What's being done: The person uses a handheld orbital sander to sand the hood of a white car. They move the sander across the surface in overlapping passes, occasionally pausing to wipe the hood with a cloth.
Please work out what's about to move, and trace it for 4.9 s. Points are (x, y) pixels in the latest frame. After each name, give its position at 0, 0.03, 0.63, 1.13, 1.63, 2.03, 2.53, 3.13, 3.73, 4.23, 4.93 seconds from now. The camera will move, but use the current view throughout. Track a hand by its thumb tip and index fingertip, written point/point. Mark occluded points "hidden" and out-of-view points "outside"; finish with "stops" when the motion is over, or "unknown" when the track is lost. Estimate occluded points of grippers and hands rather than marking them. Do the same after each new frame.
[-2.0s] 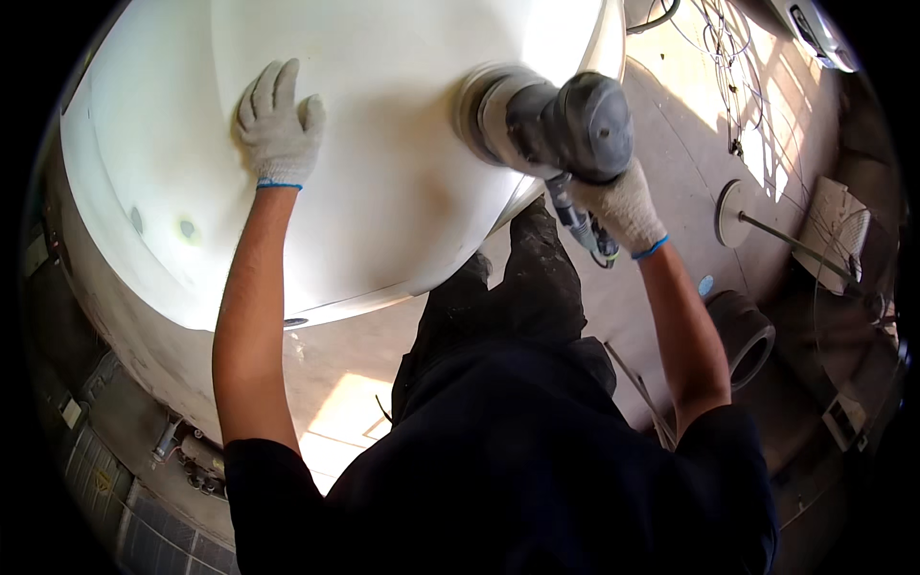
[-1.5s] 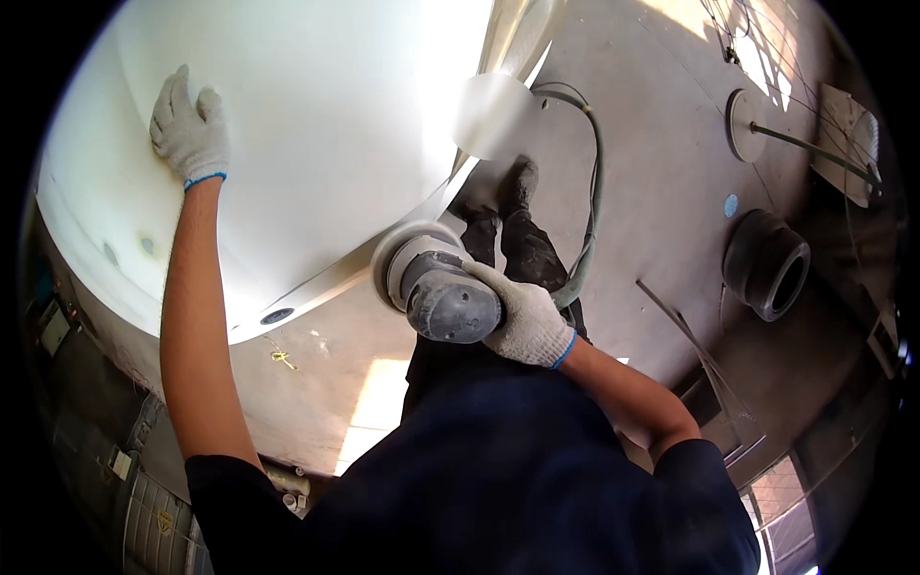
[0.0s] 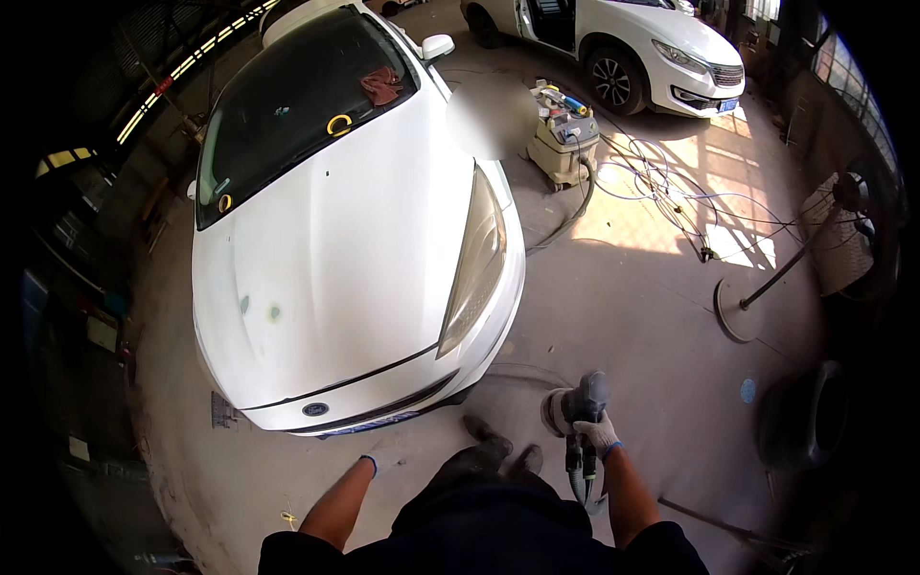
grey and black orbital sander: (579, 405) (590, 413) (598, 550) (563, 495) (398, 399) (311, 364) (261, 351) (261, 374) (289, 377) (301, 385) (265, 403)
grey ribbed vacuum hose: (578, 486) (587, 493) (504, 440) (476, 446) (416, 496) (328, 441) (288, 385) (269, 397) (266, 416) (280, 424) (284, 410)
left hand: (418, 446)/(417, 445) (414, 424)/(423, 429) (321, 268)/(328, 278) (332, 514)/(331, 511) (339, 564)/(341, 567) (293, 481)/(297, 477) (278, 502)/(283, 503) (227, 341)/(227, 330) (231, 316)/(229, 303) stops
right hand: (575, 422)/(583, 411) (583, 429)/(592, 418) (566, 569)/(567, 567) (551, 518)/(565, 510) (399, 422)/(414, 403) (313, 390)/(322, 373) (266, 376)/(272, 344) (255, 393)/(269, 373) (279, 397)/(286, 390) (293, 405)/(301, 394) (260, 417)/(278, 402)

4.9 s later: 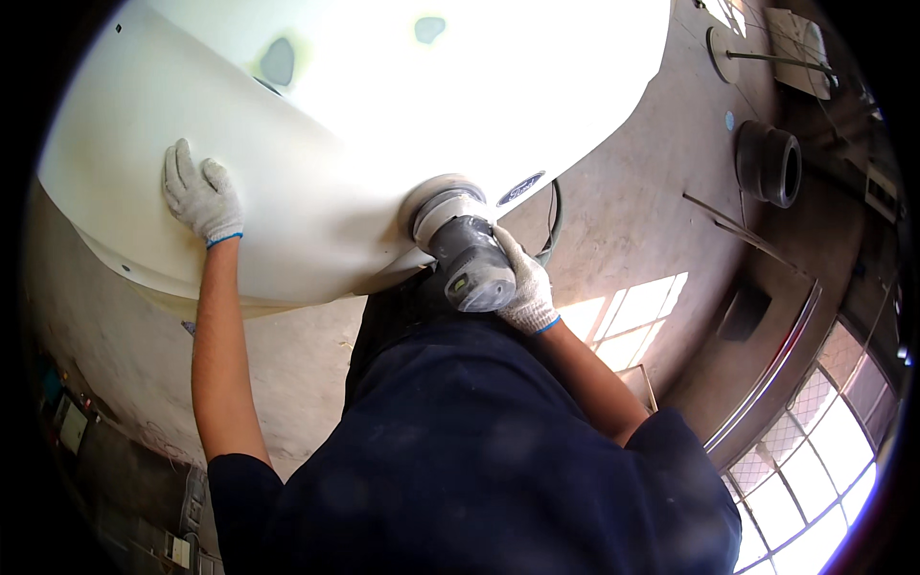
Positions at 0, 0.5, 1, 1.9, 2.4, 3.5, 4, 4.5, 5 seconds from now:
grey and black orbital sander: (463, 247) (592, 107) outside (586, 39) outside (477, 30) outside outside outside
grey ribbed vacuum hose: (555, 227) (573, 220) (594, 109) (601, 167) (613, 114) (643, 58) (648, 39) stops
left hand: (207, 158)/(184, 138) (209, 157)/(185, 137) (208, 156)/(185, 136) (210, 156)/(183, 138) (211, 155)/(184, 136) (519, 132)/(461, 21) (422, 43)/(373, 6) (415, 39)/(371, 1) (422, 40)/(383, 3)
right hand: (482, 279)/(502, 224) (599, 158)/(601, 156) outside (608, 80)/(613, 69) (603, 2)/(609, 5) (557, 85)/outside (547, 26)/outside (548, 20)/outside (556, 20)/outside

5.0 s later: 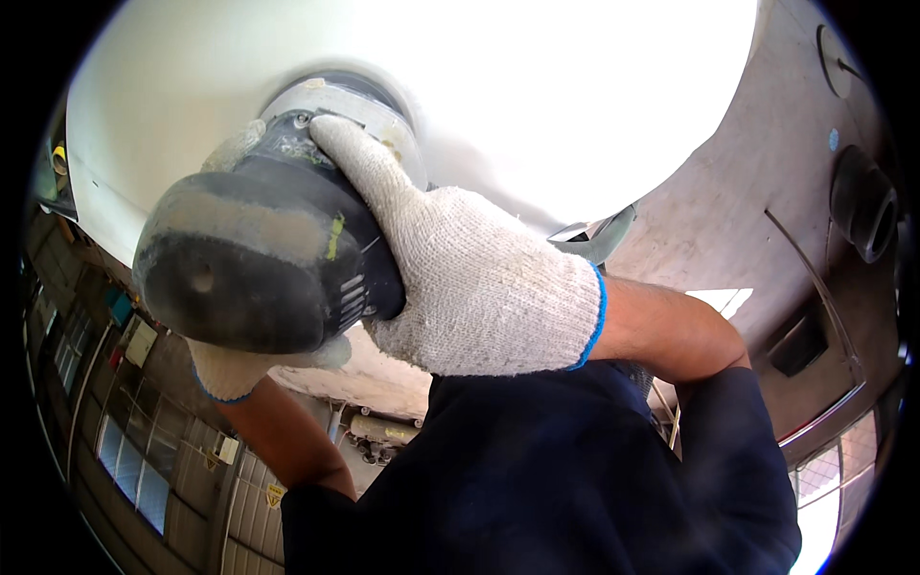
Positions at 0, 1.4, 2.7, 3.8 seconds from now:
grey and black orbital sander: (282, 227) (312, 210) (428, 30) (265, 46)
grey ribbed vacuum hose: (604, 241) (621, 268) (561, 228) (490, 170)
left hand: (291, 277)/(264, 190) (353, 252)/(318, 176) (366, 198)/(288, 158) (551, 285)/(551, 224)
right hand: (380, 292)/(356, 131) (416, 282)/(381, 113) (323, 43)/outside (185, 167)/(166, 138)

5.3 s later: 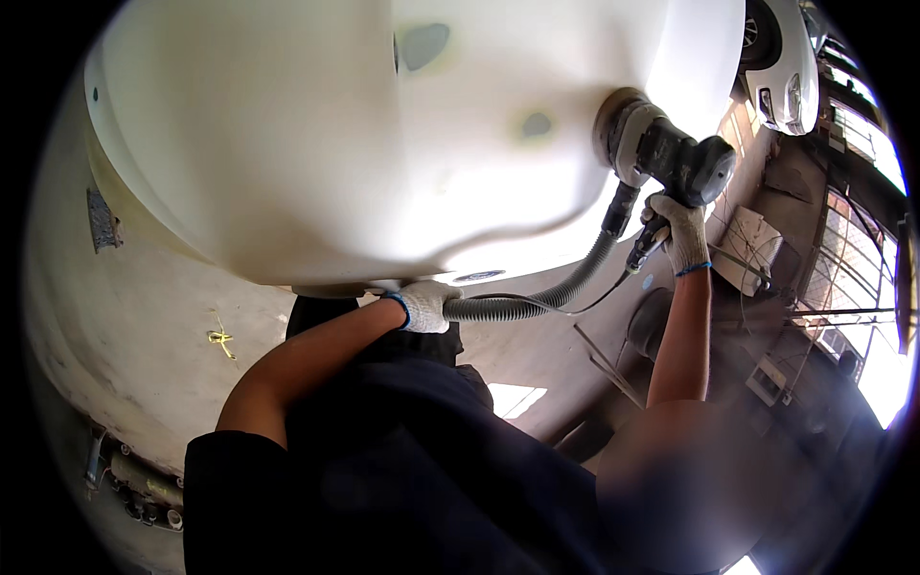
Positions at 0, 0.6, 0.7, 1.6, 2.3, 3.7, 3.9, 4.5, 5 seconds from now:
grey and black orbital sander: (664, 149) (498, 285) (474, 292) (522, 38) (403, 273) (427, 312) (444, 304) (501, 288) (393, 308)
grey ribbed vacuum hose: (532, 305) (384, 355) (375, 354) (431, 244) (364, 368) (363, 357) (380, 364) (392, 373) (325, 351)
left hand: (438, 319)/(446, 310) (337, 340)/(343, 335) (329, 340)/(333, 337) (353, 334)/(351, 320) (295, 343)/(296, 335) (318, 340)/(319, 335) (315, 340)/(317, 336) (321, 339)/(314, 337) (298, 341)/(300, 333)
right hand: (648, 198)/(645, 197) (479, 328)/(480, 314) (461, 330)/(462, 308) (493, 30)/(508, 31) (424, 314)/(445, 249) (431, 347)/(467, 297) (435, 344)/(476, 297) (481, 323)/(502, 308) (408, 346)/(432, 302)

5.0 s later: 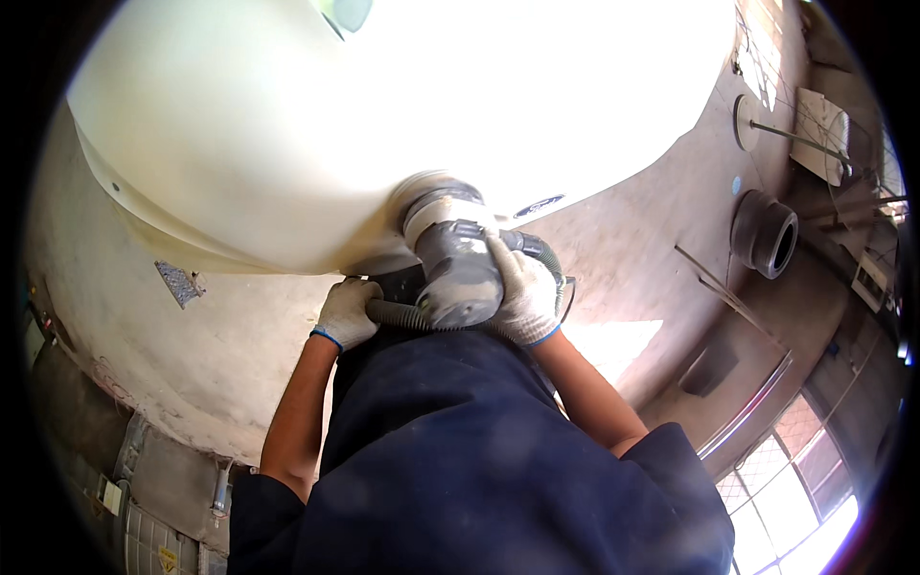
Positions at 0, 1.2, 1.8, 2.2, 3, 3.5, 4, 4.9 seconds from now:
grey and black orbital sander: (453, 252) outside hidden hidden outside hidden hidden hidden
grey ribbed vacuum hose: (400, 315) (378, 260) (245, 37) (281, 43) (403, 155) outside outside outside
left hand: (376, 314)/(377, 306) (301, 282)/(286, 280) (346, 299)/(330, 266) (381, 304)/(374, 301) (315, 162)/(305, 159) (309, 155)/(292, 153) (306, 157)/(288, 153) (299, 163)/(285, 169)

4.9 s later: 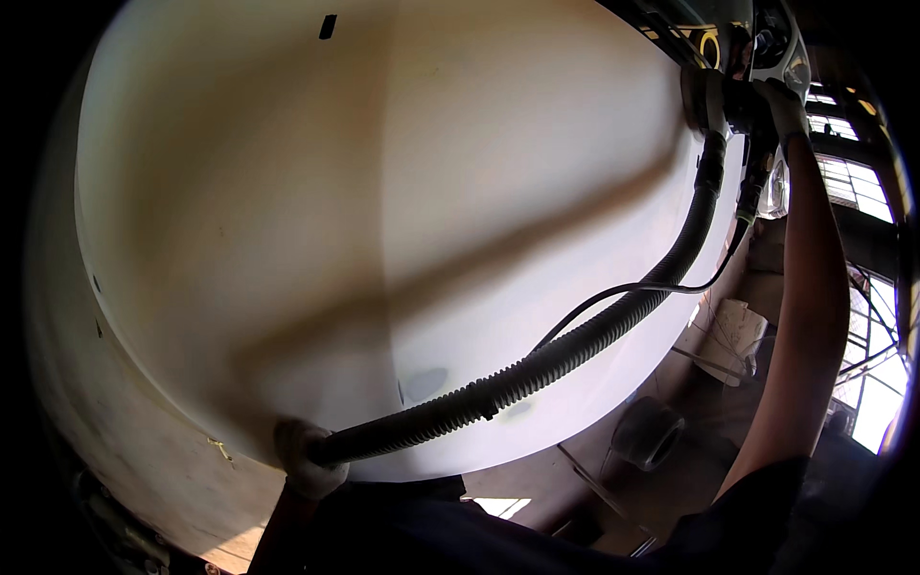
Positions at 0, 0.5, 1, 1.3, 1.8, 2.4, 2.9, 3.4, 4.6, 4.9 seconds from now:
grey and black orbital sander: (730, 103) (701, 55) (593, 4) (711, 76) (737, 156) (659, 119) (698, 141) (705, 174) (697, 169) (712, 222)
grey ribbed vacuum hose: (561, 356) (559, 466) (536, 490) (552, 466) (553, 454) (546, 501) (530, 454) (545, 448) (555, 469) (561, 492)
left hand: (336, 435)/(328, 442) (354, 440)/(344, 445) (357, 438)/(346, 441) (355, 440)/(347, 444) (355, 444)/(346, 443) (360, 436)/(346, 425) (206, 320)/(171, 270) (191, 267)/(163, 217) (186, 267)/(165, 229) (183, 268)/(164, 228)
right hand: (757, 78)/(758, 79) (719, 18)/(737, 4) outside (734, 52)/(747, 40) (767, 135)/(774, 139) (630, 40)/outside (727, 116)/(756, 101) (731, 154)/(760, 148) (728, 146)/(765, 137) (735, 201)/(774, 186)

